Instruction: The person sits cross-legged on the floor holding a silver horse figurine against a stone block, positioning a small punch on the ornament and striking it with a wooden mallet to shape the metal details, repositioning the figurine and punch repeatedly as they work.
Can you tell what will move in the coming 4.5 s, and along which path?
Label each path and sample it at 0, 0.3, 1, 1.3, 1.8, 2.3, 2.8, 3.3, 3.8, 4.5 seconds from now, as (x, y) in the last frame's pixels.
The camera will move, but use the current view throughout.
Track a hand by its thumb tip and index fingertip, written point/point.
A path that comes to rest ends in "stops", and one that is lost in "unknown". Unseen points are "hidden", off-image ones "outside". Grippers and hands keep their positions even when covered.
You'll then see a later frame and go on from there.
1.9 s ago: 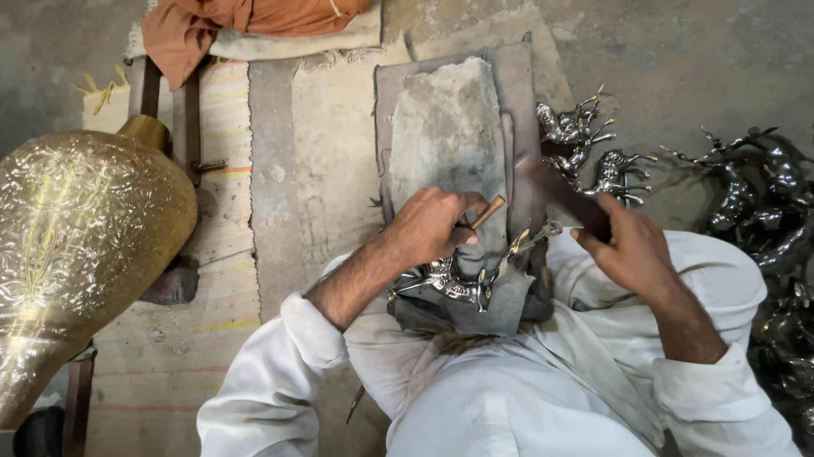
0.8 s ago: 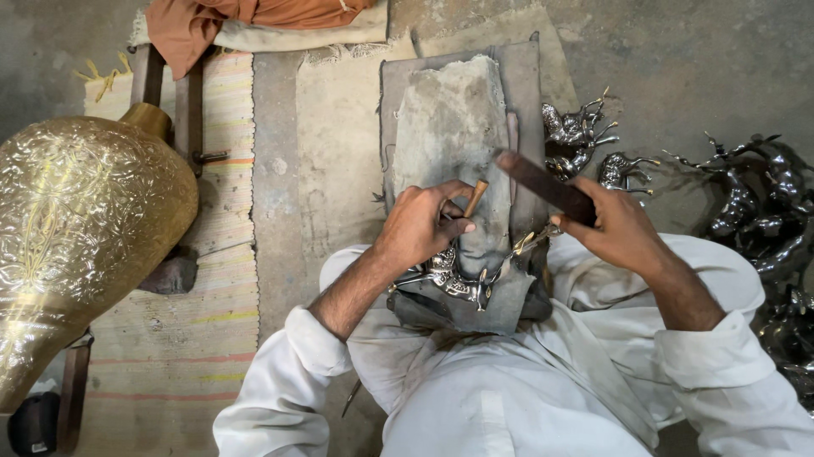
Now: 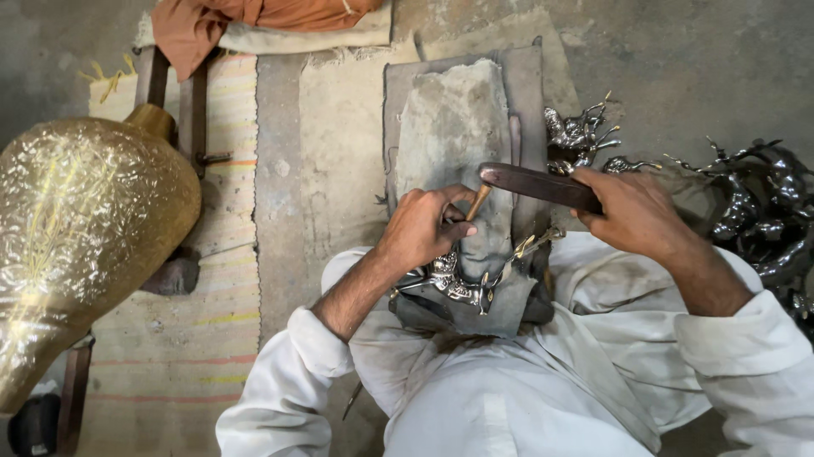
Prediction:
dark wooden mallet stick: (585, 196) (592, 184) (596, 186) (600, 183) (601, 185) (574, 199) (589, 152) (581, 151) (585, 159) (602, 157)
right hand: (577, 214)/(578, 181) (575, 203)/(589, 181) (574, 207)/(585, 185) (579, 200)/(592, 172) (578, 204)/(582, 176) (549, 219)/(562, 199) (565, 170)/(576, 148) (558, 169)/(571, 153) (568, 177)/(572, 153) (590, 176)/(589, 140)

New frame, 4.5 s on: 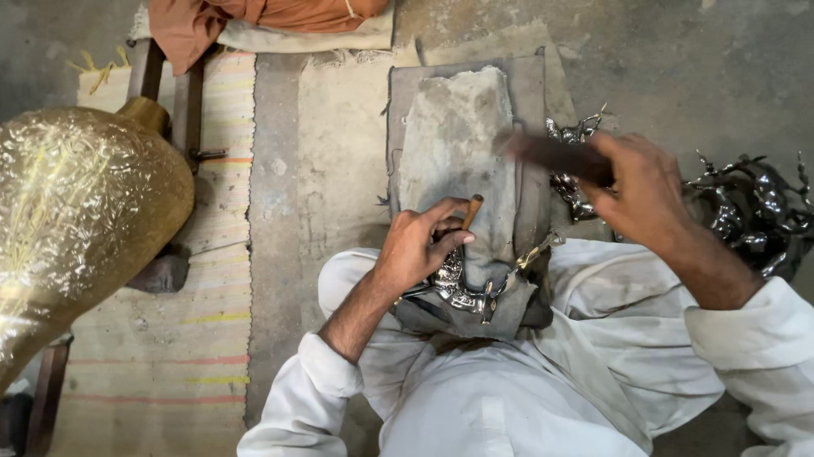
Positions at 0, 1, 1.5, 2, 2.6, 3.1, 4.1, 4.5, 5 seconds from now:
small punch with brown handle: (466, 223) hidden hidden hidden (406, 252) (414, 247) (434, 261) stops
dark wooden mallet stick: (598, 166) (584, 290) (575, 286) (576, 287) (587, 292) (588, 295) (546, 187) (545, 145) (561, 136)
left hand: (472, 238)/(467, 205) outside outside outside (408, 251)/(402, 241) (429, 248)/(418, 231) (453, 249)/(433, 242) (457, 250)/(435, 253) (458, 250)/(436, 250)
right hand: (586, 185)/(586, 150) (544, 265)/(554, 260) (534, 259)/(545, 246) (532, 262)/(545, 243) (541, 266)/(551, 257) (546, 270)/(553, 262) (540, 208)/(525, 183) (526, 180)/(495, 158) (540, 160)/(517, 149)

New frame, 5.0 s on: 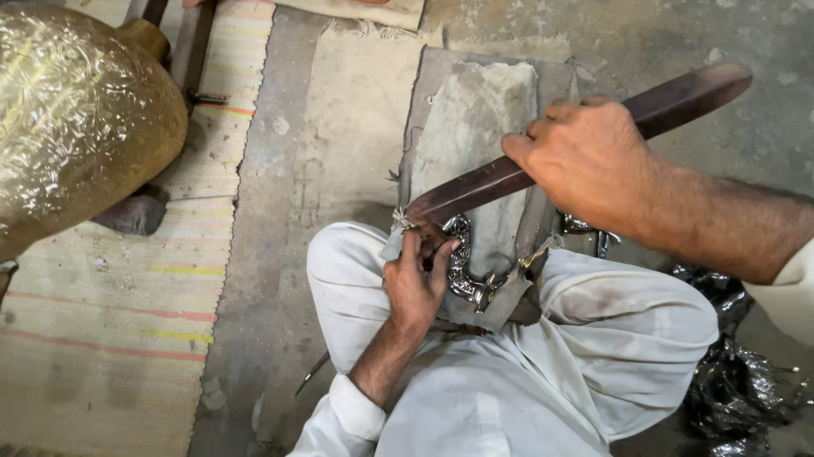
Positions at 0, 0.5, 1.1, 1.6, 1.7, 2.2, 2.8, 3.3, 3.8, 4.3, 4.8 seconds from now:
small punch with brown handle: (426, 245) (430, 240) (434, 239) (434, 242) (434, 245) (441, 227) (446, 229) (445, 229) (447, 231) (423, 234) (458, 228)
dark wooden mallet stick: (576, 145) (569, 143) (574, 150) (580, 144) (577, 139) (584, 164) (574, 155) (564, 157) (562, 139) (591, 157) (580, 192)
left hand: (452, 241)/(430, 236) (454, 241)/(434, 232) (455, 243)/(436, 235) (458, 246)/(437, 236) (459, 246)/(438, 239) (453, 239)/(440, 220) (455, 237)/(439, 220) (458, 239)/(441, 220) (459, 239)/(444, 218) (447, 238)/(433, 220) (467, 241)/(461, 208)
right hand: (551, 165)/(532, 149) (554, 171)/(537, 143) (559, 180)/(537, 149) (564, 171)/(543, 138) (557, 175)/(543, 138) (573, 187)/(556, 157) (559, 174)/(538, 148) (548, 173)/(537, 154) (546, 165)/(538, 142) (579, 186)/(554, 161) (563, 209)/(566, 187)

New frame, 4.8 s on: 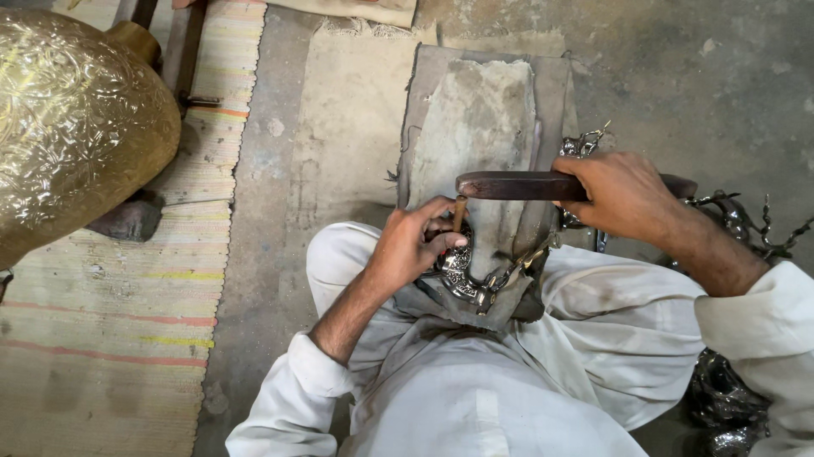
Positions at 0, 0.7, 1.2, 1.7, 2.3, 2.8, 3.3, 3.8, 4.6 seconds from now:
small punch with brown handle: (457, 226) (458, 227) (460, 226) (446, 217) (465, 223) (468, 223) (468, 226) (466, 227) (475, 233)
dark wooden mallet stick: (577, 187) (580, 184) (590, 173) (589, 199) (602, 187) (603, 190) (603, 206) (605, 210) (577, 280)
left hand: (466, 239)/(459, 206) (464, 240)/(459, 205) (465, 241)/(462, 207) (457, 231)/(451, 199) (468, 237)/(469, 203) (467, 238)/(470, 207) (469, 239)/(473, 208) (465, 240)/(467, 208) (472, 248)/(488, 221)
right hand: (561, 204)/(563, 182) (573, 199)/(567, 172) (578, 200)/(572, 171) (580, 214)/(574, 191) (571, 200)/(587, 184) (575, 205)/(587, 189) (583, 210)/(582, 191) (595, 220)/(590, 197) (551, 277)/(575, 260)

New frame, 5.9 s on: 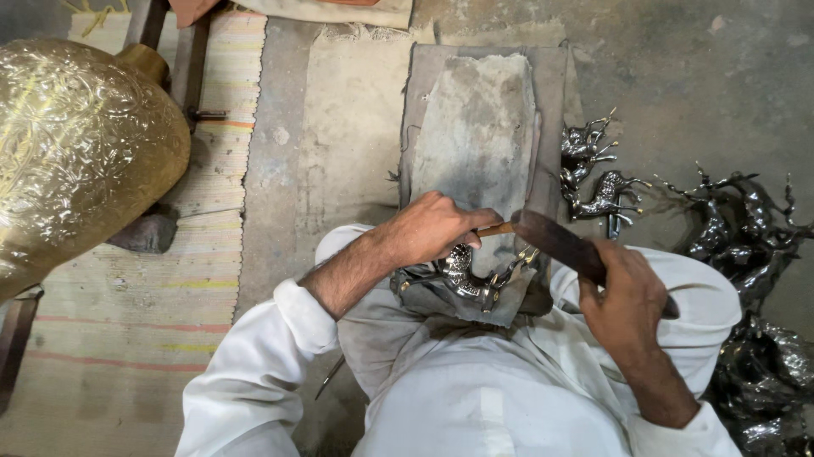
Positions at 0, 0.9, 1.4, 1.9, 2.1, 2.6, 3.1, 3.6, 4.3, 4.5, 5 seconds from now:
small punch with brown handle: (483, 232) (466, 208) (465, 203) (451, 213) (450, 214) (450, 215) (453, 214) (455, 218) (460, 215) stops
dark wooden mallet stick: (595, 265) (574, 285) (573, 287) (583, 231) (575, 189) (582, 164) (582, 151) (607, 138) (588, 172) (595, 173) (599, 172)
left hand: (480, 245)/(495, 219) (469, 225)/(474, 189) (469, 220)/(471, 185) (459, 223)/(445, 195) (460, 223)/(446, 194) (459, 223)/(445, 195) (462, 224)/(449, 195) (463, 228)/(450, 200) (467, 227)/(458, 197) stops
right hand: (582, 269)/(598, 247) (544, 293)/(549, 275) (545, 297)/(549, 280) (551, 243)/(567, 228) (544, 194)/(562, 179) (568, 182)/(556, 153) (564, 172)/(563, 147) (572, 161)/(577, 137) (569, 187)/(575, 160) (581, 188)/(576, 160) (581, 182)/(577, 155)

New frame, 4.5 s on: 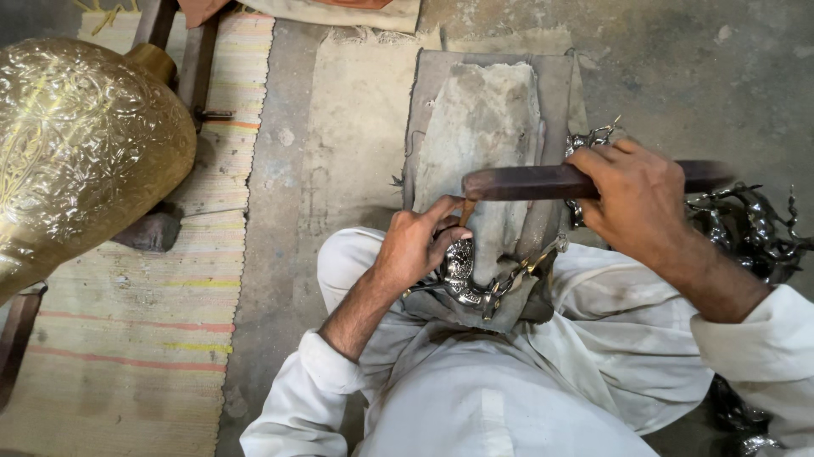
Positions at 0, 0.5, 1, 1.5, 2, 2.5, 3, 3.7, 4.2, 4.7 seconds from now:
dark wooden mallet stick: (598, 180) (602, 180) (612, 178) (603, 192) (603, 184) (599, 181) (610, 169) (576, 188) (580, 146) (583, 140)
left hand: (468, 233)/(460, 204) (470, 232)/(462, 201) (469, 233)/(465, 201) (468, 232)/(462, 201) (473, 231)/(465, 201) (474, 229)/(467, 198) (473, 233)/(465, 203) (464, 220)/(444, 194) (467, 218)/(449, 191) (469, 220)/(454, 193)
right hand: (584, 195)/(579, 167) (584, 189)/(580, 162) (595, 190)/(584, 156) (588, 210)/(586, 182) (592, 201)/(587, 173) (582, 192)/(582, 167) (591, 187)/(603, 162) (551, 205)/(557, 179) (567, 166)/(544, 133) (569, 165)/(565, 139)

